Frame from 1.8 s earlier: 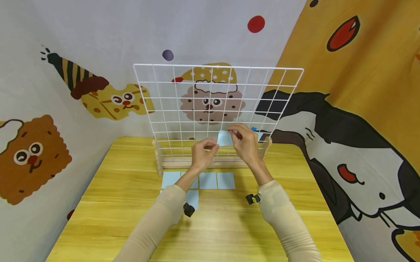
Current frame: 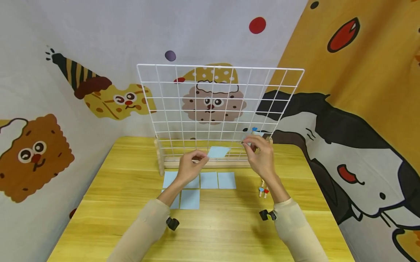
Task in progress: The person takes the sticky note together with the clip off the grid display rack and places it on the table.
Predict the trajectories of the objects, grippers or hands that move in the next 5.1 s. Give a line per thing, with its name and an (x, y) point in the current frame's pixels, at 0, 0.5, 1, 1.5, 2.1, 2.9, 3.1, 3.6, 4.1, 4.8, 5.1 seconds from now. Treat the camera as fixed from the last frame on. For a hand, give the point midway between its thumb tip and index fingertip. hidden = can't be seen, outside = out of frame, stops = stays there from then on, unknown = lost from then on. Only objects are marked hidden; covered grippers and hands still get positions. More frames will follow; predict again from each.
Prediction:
light blue sticky note: (219, 152) (213, 160) (210, 168) (210, 175) (209, 183) (209, 191) (209, 192) (208, 195) (207, 198) (210, 199) (211, 200)
green-topped wooden clip: (243, 143) (250, 154) (256, 162) (261, 169) (269, 176) (273, 192) stops
left hand: (209, 158) (205, 166) (202, 175) (201, 183) (202, 192) (202, 200) (202, 201) (201, 204) (200, 206) (204, 207) (204, 208)
right hand: (245, 144) (252, 155) (258, 163) (263, 169) (271, 176) (276, 191) stops

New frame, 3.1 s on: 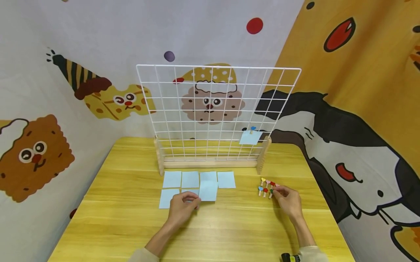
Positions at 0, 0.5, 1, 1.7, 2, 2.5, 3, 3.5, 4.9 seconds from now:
left hand: (201, 200) (200, 203) (200, 205) (203, 206) (204, 207) (202, 208) (202, 198) (207, 182) (223, 163)
right hand: (275, 191) (274, 192) (274, 192) (274, 192) (274, 192) (275, 191) (279, 182) (278, 167) (273, 141)

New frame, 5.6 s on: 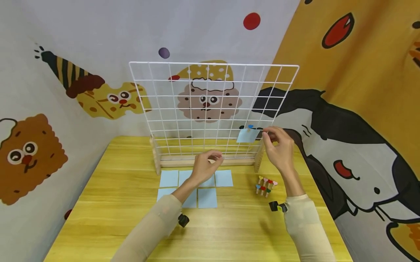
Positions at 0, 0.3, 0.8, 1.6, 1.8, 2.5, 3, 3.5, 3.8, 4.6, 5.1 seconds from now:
light blue sticky note: (247, 135) (247, 135) (247, 135) (247, 135) (247, 135) (246, 136) (246, 137) (245, 143) (243, 146) (234, 158) (230, 171)
blue-topped wooden clip: (250, 127) (250, 127) (250, 127) (250, 127) (250, 127) (251, 128) (251, 128) (251, 128) (252, 128) (256, 144) (258, 155)
left hand: (224, 157) (227, 153) (233, 149) (238, 143) (240, 142) (240, 141) (240, 143) (238, 149) (235, 152) (227, 166) (222, 179)
right hand: (265, 132) (261, 130) (255, 127) (252, 127) (252, 127) (252, 127) (253, 126) (254, 125) (256, 126) (259, 144) (260, 157)

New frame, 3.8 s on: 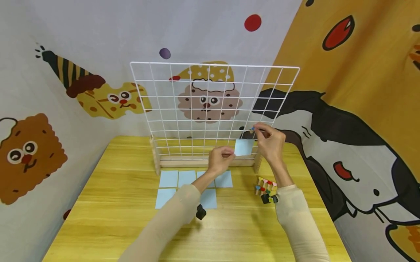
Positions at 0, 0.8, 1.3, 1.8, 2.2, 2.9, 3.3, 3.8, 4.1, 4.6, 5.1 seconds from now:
light blue sticky note: (243, 147) (234, 159) (230, 172) (226, 183) (226, 192) (226, 198) stops
blue-topped wooden clip: (253, 130) (256, 145) (258, 156) (261, 170) (266, 177) (271, 182) (275, 186) (275, 191) (274, 193) stops
left hand: (235, 153) (227, 167) (222, 180) (219, 192) (219, 201) (220, 208) stops
right hand: (257, 127) (259, 145) (260, 158) (264, 171) (269, 178) (274, 184) (278, 186) (279, 190) (278, 193) stops

